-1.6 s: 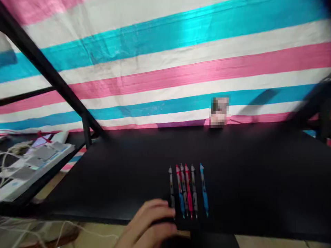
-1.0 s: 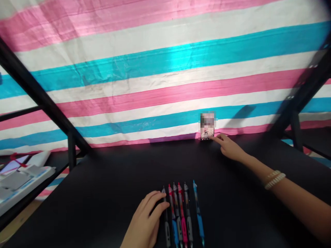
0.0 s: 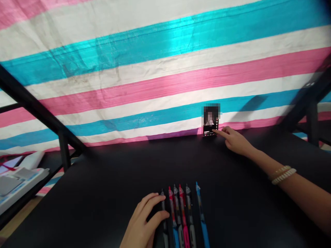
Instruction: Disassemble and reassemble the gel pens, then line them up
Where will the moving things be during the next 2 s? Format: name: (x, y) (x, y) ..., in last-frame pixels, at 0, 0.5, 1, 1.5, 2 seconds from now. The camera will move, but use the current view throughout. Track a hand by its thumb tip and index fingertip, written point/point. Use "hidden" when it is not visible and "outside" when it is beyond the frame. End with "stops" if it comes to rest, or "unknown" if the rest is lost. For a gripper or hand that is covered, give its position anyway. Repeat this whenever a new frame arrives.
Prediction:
right hand: (226, 139)/(211, 130) (226, 139)/(212, 130) (226, 139)/(215, 126) (225, 139)/(213, 129) (225, 138)/(216, 125)

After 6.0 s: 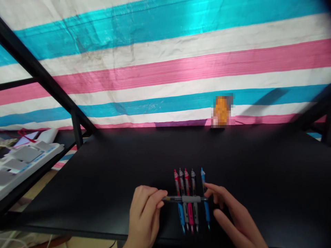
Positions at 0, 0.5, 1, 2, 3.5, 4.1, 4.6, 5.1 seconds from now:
black gel pen with grey grip: (178, 199) (192, 202) (189, 200) (189, 201) (186, 199) (186, 199) (189, 201) (189, 202)
left hand: (158, 200)/(167, 195) (171, 202)/(174, 200) (166, 196)/(167, 196) (166, 201)/(165, 196) (154, 193)/(156, 194) (155, 193)/(157, 195) (166, 196)/(165, 200) (167, 194)/(164, 200)
right hand: (216, 214)/(209, 195) (217, 196)/(217, 220) (212, 200)/(205, 209) (220, 196)/(209, 204) (230, 200)/(231, 200) (235, 201)/(234, 201) (219, 203)/(215, 203) (216, 206)/(210, 207)

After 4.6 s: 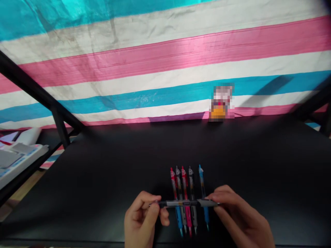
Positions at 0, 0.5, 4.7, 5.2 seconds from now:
black gel pen with grey grip: (186, 203) (186, 204) (137, 190) (143, 196)
left hand: (160, 202)/(160, 203) (161, 199)/(159, 204) (137, 175)/(128, 163) (139, 177)/(138, 165)
right hand: (219, 204)/(214, 204) (215, 209)/(208, 209) unknown

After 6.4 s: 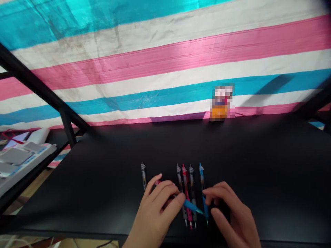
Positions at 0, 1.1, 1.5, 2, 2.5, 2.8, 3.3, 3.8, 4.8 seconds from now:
red gel pen with blue grip: (178, 199) (193, 200) (190, 201) (186, 199) (186, 201) (186, 199) (187, 199) (187, 201) (189, 196)
left hand: (171, 199)/(187, 199) (162, 204)/(169, 200) (161, 200)/(164, 203) (157, 199)/(159, 202) (158, 199)/(159, 203) (156, 199)/(158, 202) (157, 200)/(159, 204) (157, 201)/(159, 203) (149, 197)/(152, 200)
right hand: (211, 204)/(204, 199) (217, 195)/(216, 214) (216, 197)/(219, 221) (209, 203)/(209, 206) (215, 199)/(213, 213) (212, 202)/(210, 200) (214, 199)/(211, 206) (217, 198)/(217, 219) (233, 198)/(231, 197)

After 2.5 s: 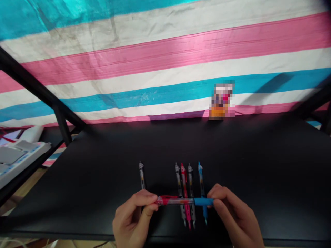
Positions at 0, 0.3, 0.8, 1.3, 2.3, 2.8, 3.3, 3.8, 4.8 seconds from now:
left hand: (156, 200)/(157, 203) (154, 199)/(156, 203) (155, 201)/(157, 204) (155, 201)/(157, 204) (147, 198)/(149, 200) (144, 200)/(146, 202) (147, 201)/(150, 203) (152, 202)/(155, 204) (151, 199)/(153, 203)
right hand: (214, 198)/(212, 213) (211, 202)/(209, 199) (214, 199)/(209, 206) (216, 198)/(215, 218) (232, 198)/(230, 197) (238, 199)/(237, 198) (233, 201)/(232, 201) (211, 200)/(206, 201) (210, 200)/(206, 196)

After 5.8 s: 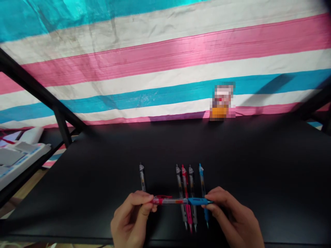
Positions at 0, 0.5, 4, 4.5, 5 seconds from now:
red gel pen with blue grip: (181, 201) (183, 200) (146, 185) (141, 190) (143, 169)
left hand: (150, 199)/(152, 204) (149, 196)/(155, 202) (148, 172)/(145, 157) (144, 178)/(148, 162) (163, 191)/(172, 181)

